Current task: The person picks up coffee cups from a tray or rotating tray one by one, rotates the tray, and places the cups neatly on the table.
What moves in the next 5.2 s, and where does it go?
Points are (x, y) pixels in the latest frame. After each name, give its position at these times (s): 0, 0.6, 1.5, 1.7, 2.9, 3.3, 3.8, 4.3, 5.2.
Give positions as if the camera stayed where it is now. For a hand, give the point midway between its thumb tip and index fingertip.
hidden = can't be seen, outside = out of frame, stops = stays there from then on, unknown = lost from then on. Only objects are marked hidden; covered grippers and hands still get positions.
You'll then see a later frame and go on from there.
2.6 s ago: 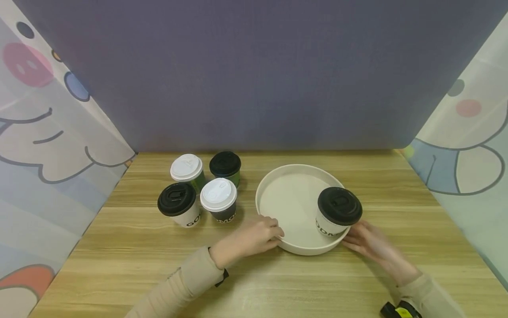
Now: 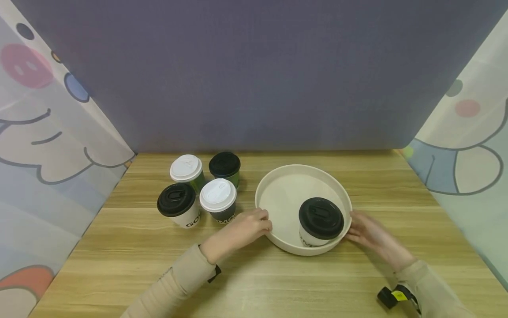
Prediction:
white coffee cup with black lid: (321, 222) (321, 222) (321, 222) (321, 222) (322, 223) (323, 223) (322, 223) (310, 213) (260, 208)
left hand: (270, 236) (265, 233) (288, 216) (293, 213) (337, 229) (337, 234) (334, 232) (323, 222) (272, 214)

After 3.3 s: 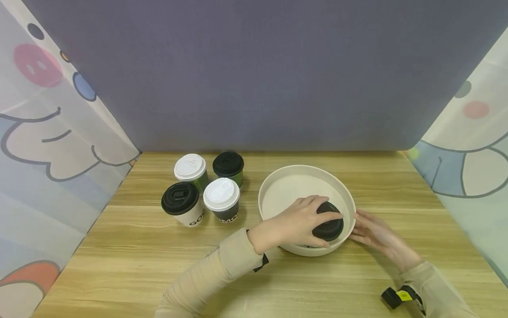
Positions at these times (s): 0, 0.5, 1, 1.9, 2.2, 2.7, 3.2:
white coffee cup with black lid: (326, 223) (326, 224) (315, 213) (266, 207) (254, 212) (242, 222) hidden
left hand: (340, 235) (338, 233) (326, 223) (275, 214) (264, 219) (251, 229) unknown

